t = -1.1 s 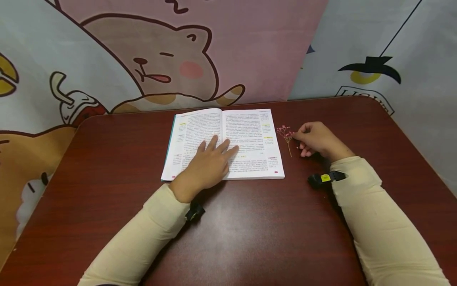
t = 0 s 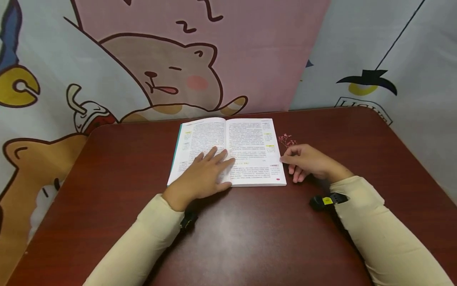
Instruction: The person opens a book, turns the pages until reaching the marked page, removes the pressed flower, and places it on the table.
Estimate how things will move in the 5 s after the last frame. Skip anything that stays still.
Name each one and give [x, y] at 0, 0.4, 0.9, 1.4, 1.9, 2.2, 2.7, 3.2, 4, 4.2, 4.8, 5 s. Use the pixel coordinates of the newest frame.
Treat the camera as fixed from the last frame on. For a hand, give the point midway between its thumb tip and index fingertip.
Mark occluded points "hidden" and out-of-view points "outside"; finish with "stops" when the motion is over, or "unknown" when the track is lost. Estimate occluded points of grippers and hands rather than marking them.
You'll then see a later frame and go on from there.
paperback book with teal and white cover: [227, 153] [227, 153] [227, 152] [227, 152] [228, 151] [228, 150] [230, 149] [234, 148] [248, 148] [251, 147] stops
left hand: [238, 172] [234, 174] [225, 173] [219, 170] [215, 163] [214, 160] [212, 156] [216, 146] [245, 137] [258, 137] [271, 146] [268, 148]

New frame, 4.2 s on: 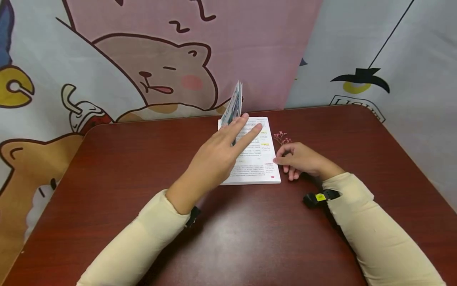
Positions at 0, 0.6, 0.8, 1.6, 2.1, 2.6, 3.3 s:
left hand: [251, 136] [264, 144] [262, 147] [265, 162] [269, 165] [260, 168] unknown

